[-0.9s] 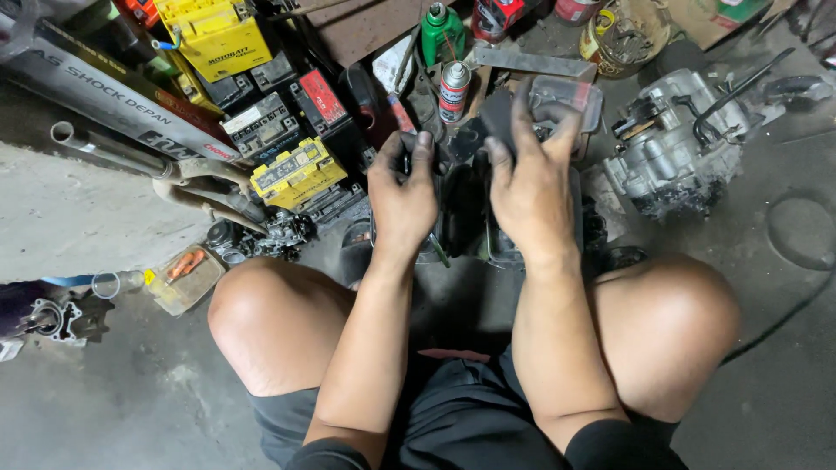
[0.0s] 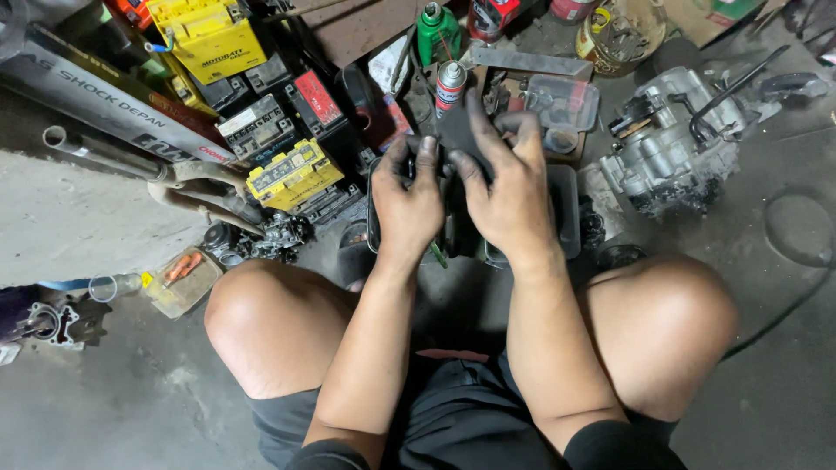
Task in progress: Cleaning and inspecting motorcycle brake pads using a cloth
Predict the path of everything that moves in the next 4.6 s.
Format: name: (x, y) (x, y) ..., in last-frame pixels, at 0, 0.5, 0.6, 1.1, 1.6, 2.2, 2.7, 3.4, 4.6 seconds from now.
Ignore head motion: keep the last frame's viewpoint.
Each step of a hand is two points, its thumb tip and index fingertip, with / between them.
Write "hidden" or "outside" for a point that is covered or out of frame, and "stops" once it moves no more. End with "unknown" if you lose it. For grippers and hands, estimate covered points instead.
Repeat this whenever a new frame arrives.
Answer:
dark metal brake pad: (415, 159) (418, 157) (422, 160) (418, 156) (413, 157) (447, 180) (422, 161) (382, 163) (413, 186)
dark cleaning brush: (465, 133) (495, 116) (503, 115) (468, 126) (460, 139) (545, 128) (483, 133) (466, 131) (586, 139)
left hand: (429, 138)/(436, 153) (436, 141)/(438, 153) (440, 144)/(434, 166) (403, 126)/(410, 149) (426, 137)/(433, 151) (473, 182)/(471, 173) (446, 150)/(445, 158) (400, 128)/(406, 142) (337, 123)/(418, 101)
right hand: (456, 150)/(470, 95) (484, 140)/(501, 95) (490, 133)/(518, 92) (462, 147)/(474, 93) (450, 159)/(457, 103) (503, 137)/(508, 132) (453, 164)/(481, 99) (453, 150)/(488, 91) (557, 110)/(548, 122)

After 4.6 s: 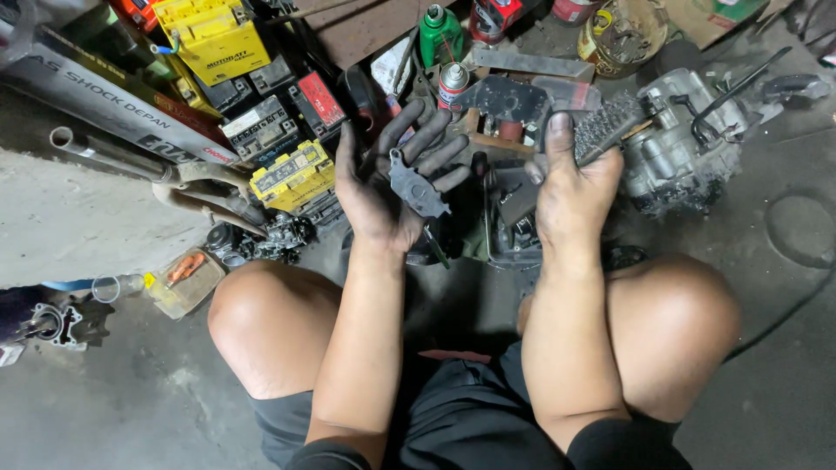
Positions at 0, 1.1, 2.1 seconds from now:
dark metal brake pad: (417, 188) (425, 169) (418, 174)
dark cleaning brush: (588, 141) (485, 125) (542, 129)
left hand: (342, 125)/(421, 104) (432, 141)/(435, 148) (416, 134)/(421, 143)
right hand: (559, 112)/(550, 124) (477, 154)/(508, 88) (502, 136)/(505, 136)

